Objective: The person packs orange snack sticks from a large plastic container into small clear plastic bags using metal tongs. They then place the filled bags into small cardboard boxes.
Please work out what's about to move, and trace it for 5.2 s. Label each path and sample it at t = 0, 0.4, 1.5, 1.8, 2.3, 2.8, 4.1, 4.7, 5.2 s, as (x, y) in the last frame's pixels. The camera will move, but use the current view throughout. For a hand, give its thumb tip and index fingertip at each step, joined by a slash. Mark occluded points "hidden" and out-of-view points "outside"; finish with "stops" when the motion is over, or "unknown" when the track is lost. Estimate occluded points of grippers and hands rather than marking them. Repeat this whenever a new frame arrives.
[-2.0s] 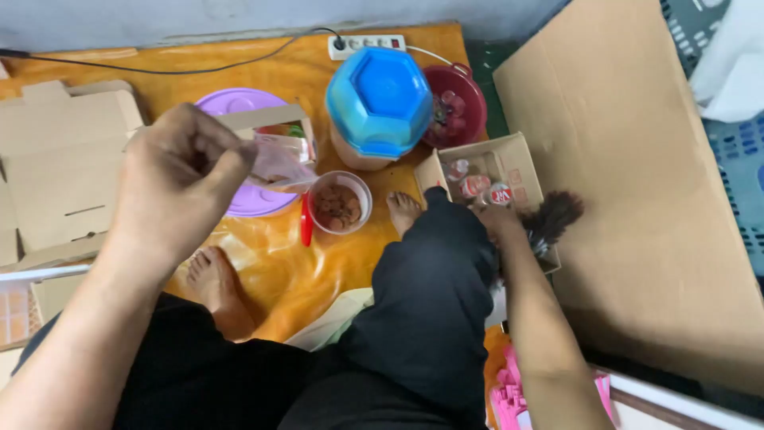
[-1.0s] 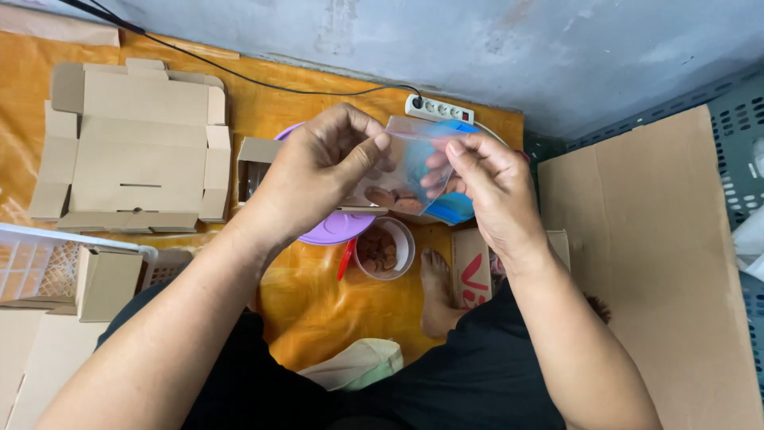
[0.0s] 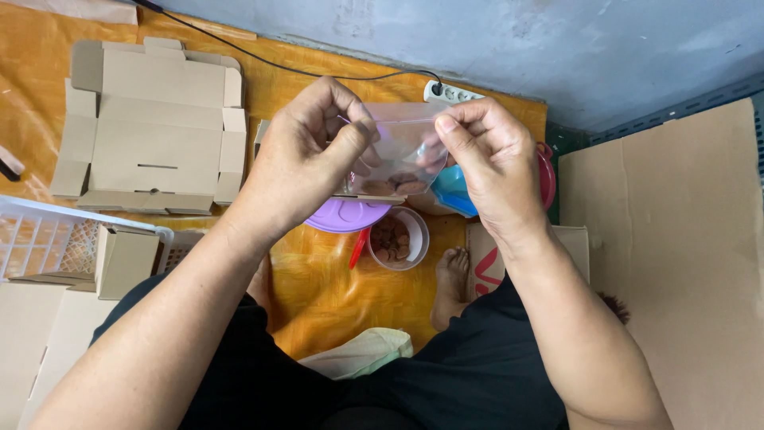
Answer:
clear zip bag of brown snacks: (392, 153) (382, 166) (382, 199) (349, 210) (331, 202) (309, 203) hidden hidden (271, 174)
left hand: (368, 123)/(363, 132) (366, 143)/(366, 157) (360, 159)/(348, 171) (332, 133)/(324, 148) (320, 138)/(319, 150) (302, 135)/(302, 148) (299, 143)/(297, 157) (304, 147)/(303, 152) (284, 101)/(229, 155)
right hand: (440, 121)/(439, 127) (420, 142)/(415, 132) (388, 185)/(368, 178) (357, 193)/(335, 181) (347, 187)/(326, 176) (314, 175)/(313, 175) (306, 187)/(303, 169) (299, 194)/(296, 188) (447, 143)/(434, 133)

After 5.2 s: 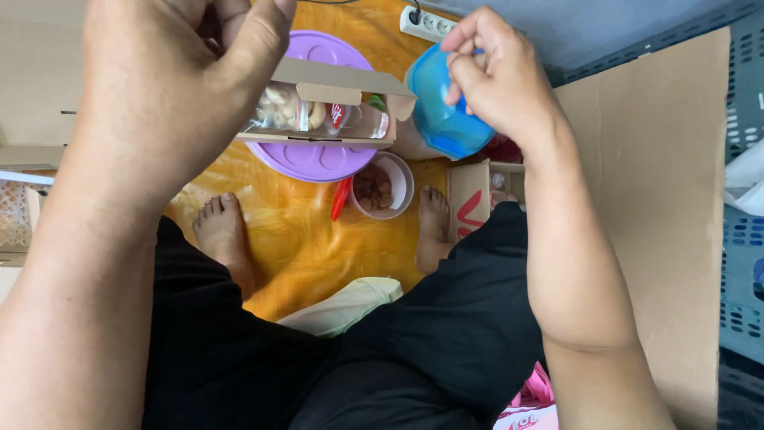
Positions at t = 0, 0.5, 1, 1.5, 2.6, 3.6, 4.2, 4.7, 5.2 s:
small cardboard box packed with snacks: (320, 107) (320, 107) (320, 107) (320, 107) (320, 107) (325, 106) (329, 102) (419, 51) (501, 64)
small red ribbed lid: (340, 197) (343, 195) (339, 200) (382, 187) stops
left hand: outside/(215, 73) (345, 34)/(315, 73) (317, 48)/(287, 78) (334, 71)/(309, 97) (262, 11)/(254, 30) (224, 46)/(233, 72) (241, 21)/(218, 47) outside outside/(443, 11)
right hand: (463, 65)/(448, 54) (332, 204)/(357, 198) (349, 190)/(363, 183) (419, 193)/(417, 192) (421, 154)/(421, 149) (405, 104)/(389, 107) (416, 104)/(399, 105) (510, 62)/(490, 66) (569, 94)/(549, 95)

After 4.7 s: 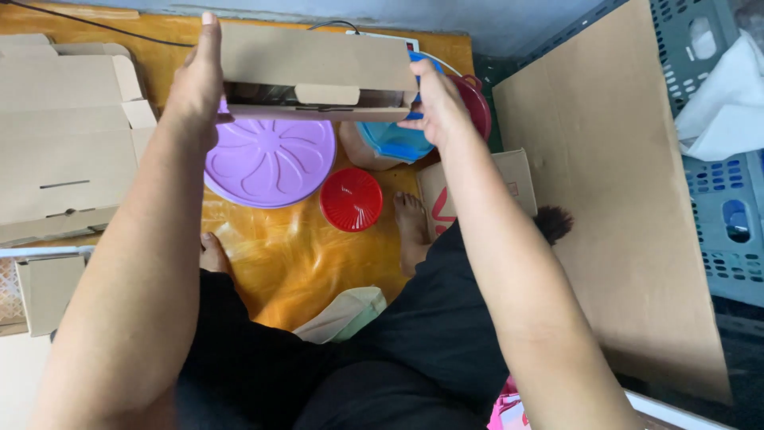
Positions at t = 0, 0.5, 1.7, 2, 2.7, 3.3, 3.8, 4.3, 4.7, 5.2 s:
small cardboard box packed with snacks: (316, 75) (413, 68) (420, 75) stops
large round purple lid: (265, 146) (265, 146) (268, 139) (271, 140) (252, 116) (184, 150) (184, 160) (192, 167) stops
left hand: (206, 14)/(219, 42) (341, 14)/(348, 34) (208, 134)/(172, 135) (203, 157)/(196, 161) (177, 148)/(183, 157) (197, 214)/(197, 207) (193, 223)/(196, 224) (155, 206)/(149, 225) unknown
right hand: (414, 67)/(403, 74) (487, 84)/(472, 88) (545, 51)/(535, 56) (538, 48)/(529, 52) (535, 51)/(521, 60) (533, 50)/(515, 55) (567, 57)/(550, 58) (597, 76)/(579, 66) (597, 96)/(605, 93) (529, 195)/(522, 201)

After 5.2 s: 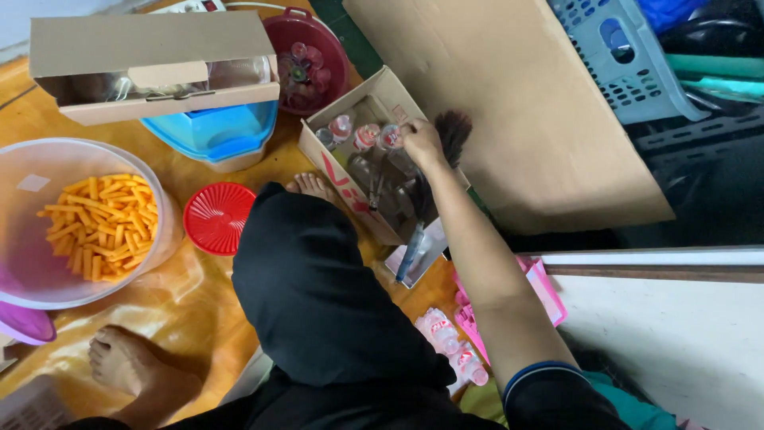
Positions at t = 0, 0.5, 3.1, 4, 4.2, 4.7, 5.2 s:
clear zip bag for orange sticks: hidden hidden (358, 122) outside outside outside outside
left hand: (169, 346)/(111, 338) (124, 302)/(120, 315) outside outside outside outside outside
right hand: (400, 122)/(398, 131) (431, 152)/(428, 163) (393, 137)/(401, 129) outside outside outside outside

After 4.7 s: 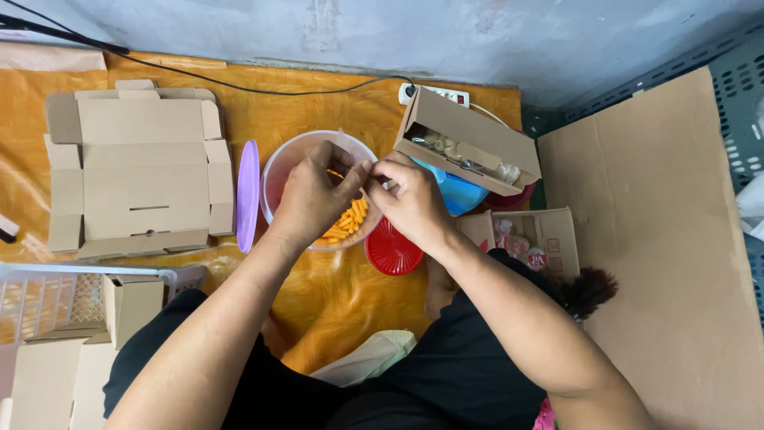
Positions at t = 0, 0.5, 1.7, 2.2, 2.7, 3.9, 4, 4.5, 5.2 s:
clear zip bag for orange sticks: (368, 182) (364, 152) (366, 181) (305, 122) hidden (319, 150) (320, 151) (312, 154) (318, 157)
metal tongs: hidden hidden hidden hidden (510, 288) (449, 256) (393, 242) (327, 218) (336, 226)
left hand: (361, 167)/(347, 166) (355, 169)/(352, 168) (347, 176)/(356, 171) (280, 139)/(294, 132) unknown
right hand: (370, 181)/(364, 178) (369, 186)/(360, 167) (385, 173)/(383, 163) (603, 200)/(598, 191) (512, 282)/(512, 290) (489, 296)/(486, 259) (425, 267)/(427, 241) (322, 225)/(355, 218) (351, 219)/(373, 224)

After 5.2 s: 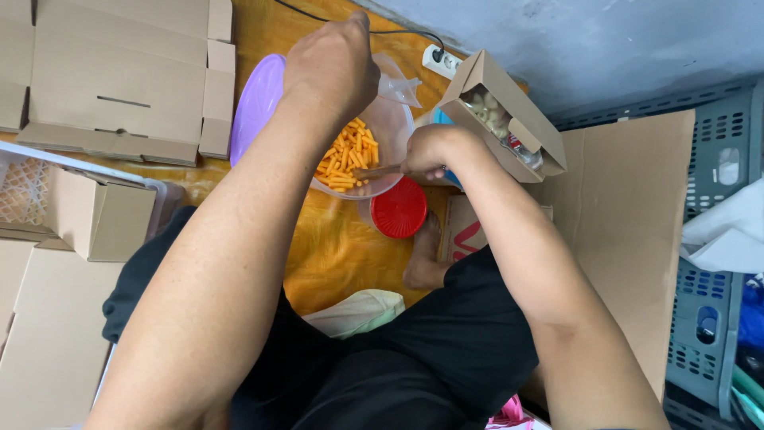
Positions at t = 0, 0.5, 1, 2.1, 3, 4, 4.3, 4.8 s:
clear zip bag for orange sticks: (398, 91) (395, 92) (384, 89) (360, 98) (360, 101) (358, 103) (358, 103) (376, 118)
metal tongs: (384, 172) (388, 169) (391, 166) (453, 152) (465, 143) (459, 133) (471, 134) (447, 128)
left hand: (348, 64)/(356, 47) (346, 64)/(352, 51) (338, 71)/(344, 56) (316, 78)/(324, 67) (343, 95)/(339, 85) (336, 98)/(332, 86) (330, 87)/(326, 79) (356, 94)/(353, 86)
right hand: (401, 168)/(427, 178) (400, 180)/(414, 187) (410, 182)/(418, 183) (540, 191)/(512, 170) (513, 167)/(491, 167) (527, 174)/(504, 166) (524, 179)/(511, 147) (481, 169)/(478, 139)

